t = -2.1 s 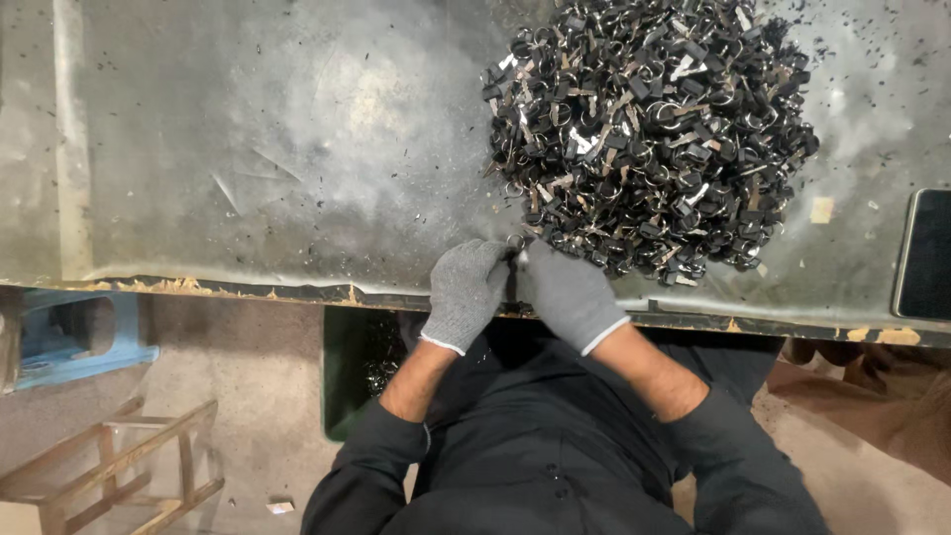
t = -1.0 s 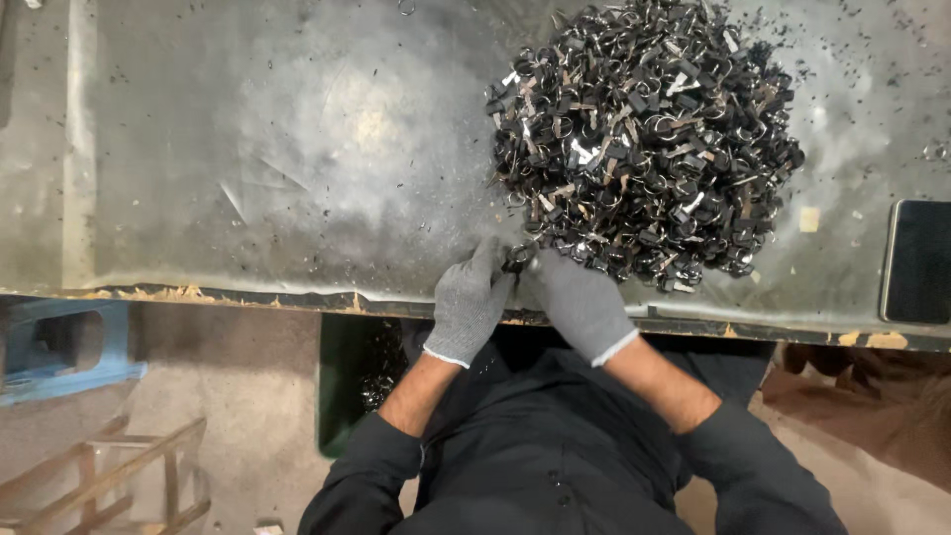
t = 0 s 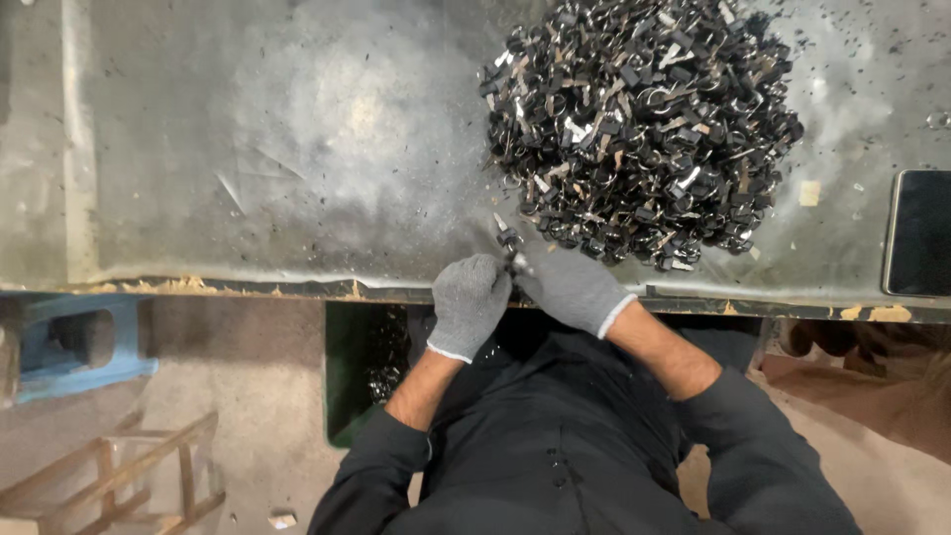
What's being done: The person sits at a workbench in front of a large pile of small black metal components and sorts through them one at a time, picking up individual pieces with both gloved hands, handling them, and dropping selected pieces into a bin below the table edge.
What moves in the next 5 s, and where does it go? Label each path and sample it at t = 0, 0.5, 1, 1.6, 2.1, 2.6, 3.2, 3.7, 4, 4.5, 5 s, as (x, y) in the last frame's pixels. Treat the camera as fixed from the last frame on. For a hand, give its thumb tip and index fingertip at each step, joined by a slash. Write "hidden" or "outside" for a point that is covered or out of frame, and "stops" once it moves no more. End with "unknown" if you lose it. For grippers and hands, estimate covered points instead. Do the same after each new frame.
small metal trimming blade with wrapped handle: (519, 263) (569, 278) (583, 271) (560, 263) (541, 256) hidden hidden hidden hidden hidden hidden
black-headed keys on a ring: hidden hidden (534, 254) (571, 285) (526, 235) (524, 232) (535, 238) (524, 229) (531, 236) (526, 231) (527, 239)
left hand: (504, 273)/(498, 274) (427, 311)/(413, 311) (539, 264)/(529, 245) (550, 274)/(549, 270) (520, 260)/(520, 244) (514, 258)/(515, 235) (516, 258)/(521, 240) (510, 256)/(511, 249) (515, 255)/(515, 244) (514, 265)/(529, 236) (512, 265)/(509, 253)
right hand: (522, 278)/(529, 258) (556, 285)/(568, 252) (563, 278)/(581, 253) (549, 313)/(557, 296) (538, 272)/(547, 238) (542, 265)/(548, 248) (544, 265)/(548, 248) (543, 260)/(544, 208) (542, 266)/(546, 246) (546, 271)/(549, 256) (553, 267)/(556, 254)

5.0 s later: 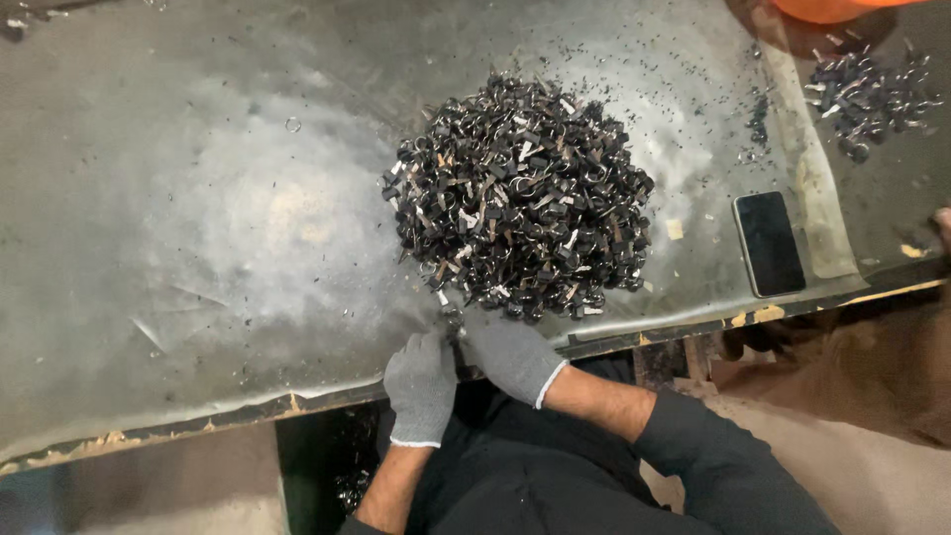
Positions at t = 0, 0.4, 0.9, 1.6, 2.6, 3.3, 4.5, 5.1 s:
small metal trimming blade with wrapped handle: hidden hidden hidden hidden hidden hidden (471, 346) (456, 331)
left hand: (442, 346)/(437, 335) (449, 347)/(445, 350) (451, 347)/(448, 351) (452, 337)/(445, 320) (443, 348)/(440, 336) stops
right hand: (481, 338)/(481, 326) (466, 343)/(472, 335) (477, 344)/(476, 316) (492, 349)/(498, 329) (471, 339)/(465, 317) (463, 344)/(470, 335) (469, 353)/(477, 341) (458, 347)/(447, 305)

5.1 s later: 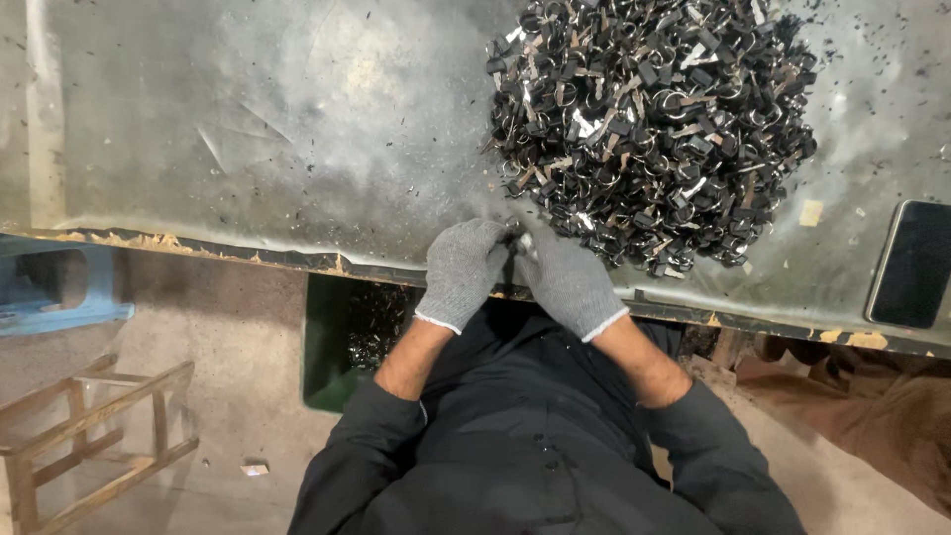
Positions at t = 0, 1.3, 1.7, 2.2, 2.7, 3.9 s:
small metal trimming blade with wrapped handle: (525, 244) hidden (533, 258) (550, 279) (538, 249) (521, 240)
black-headed keys on a ring: hidden hidden hidden (525, 271) (519, 247) (514, 225)
left hand: (504, 248)/(504, 235) (495, 248)/(499, 237) (431, 265)/(421, 238) (519, 278)/(528, 255) (499, 249)/(510, 236) (500, 246)/(499, 232)
right hand: (522, 261)/(524, 213) (525, 253)/(532, 237) (529, 271)/(541, 248) (533, 277)/(543, 244) (545, 256)/(547, 226) (528, 261)/(541, 239)

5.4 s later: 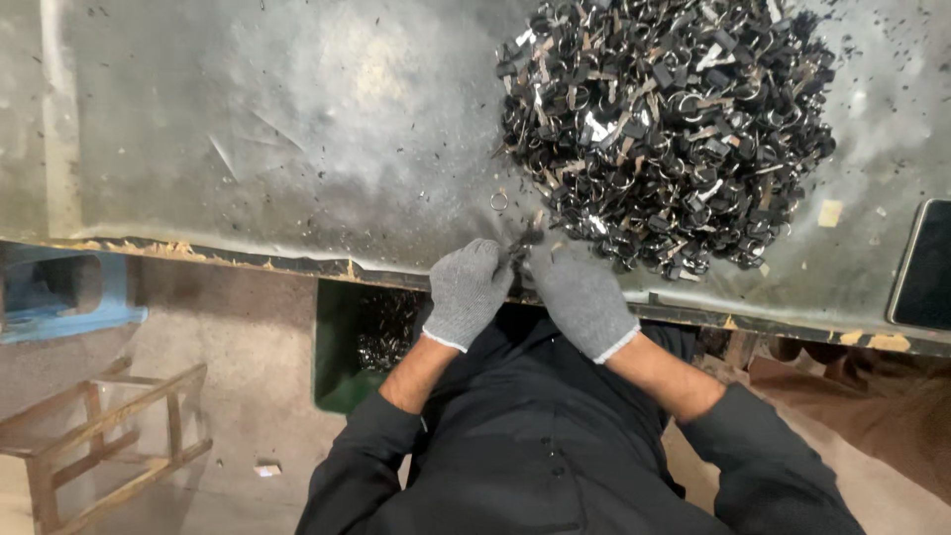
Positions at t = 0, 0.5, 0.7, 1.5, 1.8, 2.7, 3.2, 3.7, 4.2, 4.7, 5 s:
small metal trimming blade with wrapped handle: hidden (531, 250) (538, 278) (538, 251) hidden hidden (533, 265) (550, 293) (558, 361) (564, 366) (562, 368)
left hand: (509, 262)/(499, 263) (519, 269)/(510, 268) (504, 269)/(500, 231) (510, 258)/(510, 246) (506, 255)/(509, 246) (502, 263)/(515, 236) (506, 265)/(499, 262) (430, 343)/(425, 313) (514, 338)/(498, 298) (517, 357)/(503, 314) (532, 349)/(509, 319)
right hand: (550, 268)/(556, 248) (539, 266)/(547, 236) (537, 292)/(548, 271) (534, 261)/(550, 245) (541, 259)/(547, 250) (536, 263)/(543, 253) (548, 272)/(554, 253) (539, 311)/(543, 281) (549, 375)/(564, 324) (549, 386)/(567, 329) (549, 390)/(565, 332)

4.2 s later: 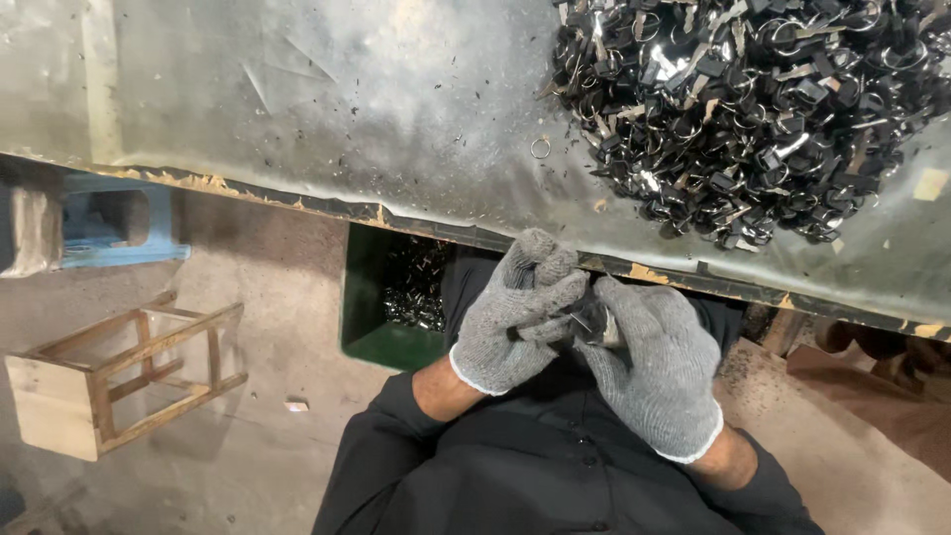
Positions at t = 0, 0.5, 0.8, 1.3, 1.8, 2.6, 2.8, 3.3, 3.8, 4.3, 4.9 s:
small metal trimming blade with wrapped handle: (596, 322) (601, 329) (599, 331) (600, 332) (593, 339) (607, 330) (593, 341) (602, 337) (612, 337) (592, 353) (590, 360)
left hand: (551, 293)/(536, 250) (551, 314)/(540, 268) (569, 307)/(546, 274) (574, 304)/(551, 273) (577, 307)/(558, 269) (571, 315)/(550, 273) (571, 310)/(553, 270) (557, 328)/(546, 277) (550, 334)/(541, 278) (552, 337)/(533, 285) (548, 349)/(527, 297)
right hand: (583, 337)/(607, 283) (582, 349)/(609, 290) (582, 353)/(607, 292) (580, 352)/(606, 292) (580, 354)/(599, 296) (585, 351)/(614, 290) (581, 359)/(603, 298) (578, 357)/(608, 296) (586, 359)/(617, 299) (578, 365)/(603, 308) (583, 373)/(598, 316)

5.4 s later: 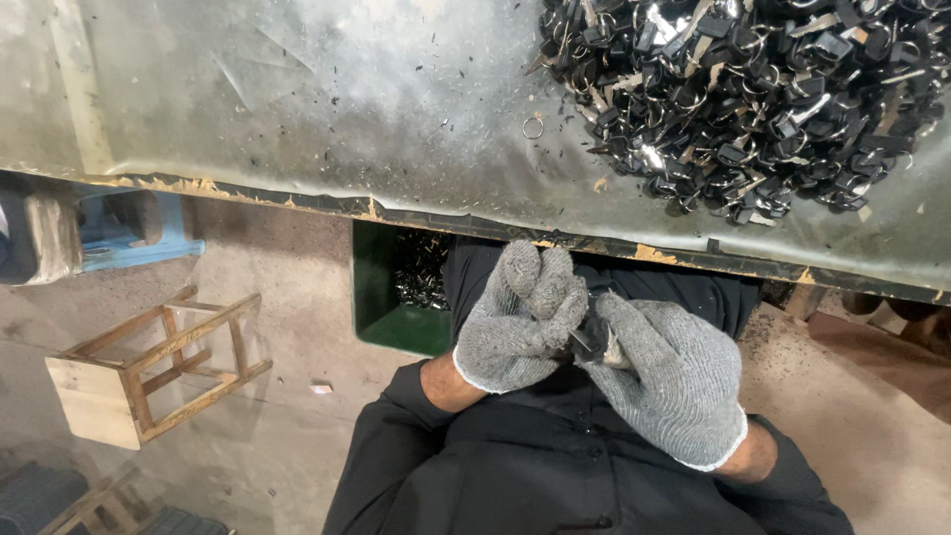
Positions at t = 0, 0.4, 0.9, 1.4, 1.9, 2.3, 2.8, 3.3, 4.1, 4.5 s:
small metal trimming blade with wrapped handle: (599, 342) (605, 337) (605, 329) (596, 339) (604, 329) (599, 335) (583, 341) (584, 341) (599, 248) (605, 210)
black-headed keys on a ring: hidden hidden hidden hidden hidden hidden hidden hidden (623, 214) (589, 181)
left hand: (536, 343)/(518, 286) (535, 341)/(520, 284) (533, 330)/(519, 271) (528, 330)/(516, 274) (530, 330)/(524, 257) (529, 326)/(531, 243) (534, 325)/(524, 260) (543, 288)/(530, 240) (613, 214)/(621, 192) (576, 200)/(559, 157)
right hand: (587, 362)/(605, 297) (587, 358)/(609, 292) (586, 351)/(614, 287) (583, 356)/(601, 296) (589, 351)/(614, 286) (588, 356)/(608, 293) (583, 359)/(590, 304) (582, 350)/(588, 300) (593, 251)/(619, 235) (595, 231)/(617, 182)

